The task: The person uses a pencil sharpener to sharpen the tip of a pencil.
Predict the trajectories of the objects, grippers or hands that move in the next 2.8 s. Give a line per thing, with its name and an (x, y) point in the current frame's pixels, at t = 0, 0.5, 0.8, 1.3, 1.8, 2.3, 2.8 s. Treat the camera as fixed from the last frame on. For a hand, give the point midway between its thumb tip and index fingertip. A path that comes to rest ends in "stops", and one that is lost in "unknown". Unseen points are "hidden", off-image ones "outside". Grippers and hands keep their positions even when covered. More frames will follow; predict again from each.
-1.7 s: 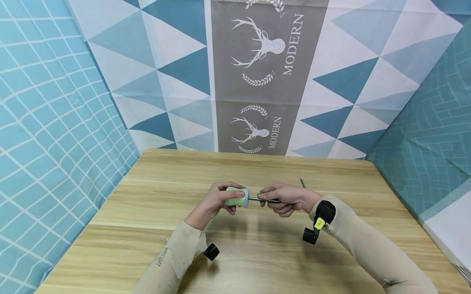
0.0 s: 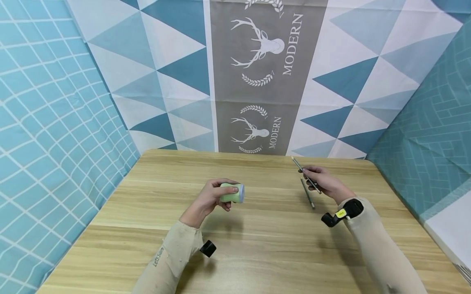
green and blue pencil sharpener: (233, 193) (232, 192) (231, 192) (231, 190) (229, 182) (229, 181) (229, 187)
dark green pencil: (307, 176) (317, 178) (316, 186) (313, 192) stops
left hand: (235, 189) (234, 188) (234, 188) (233, 185) (226, 178) (225, 179) (226, 186)
right hand: (298, 172) (312, 173) (312, 182) (309, 189) (309, 190) (311, 187) (315, 180)

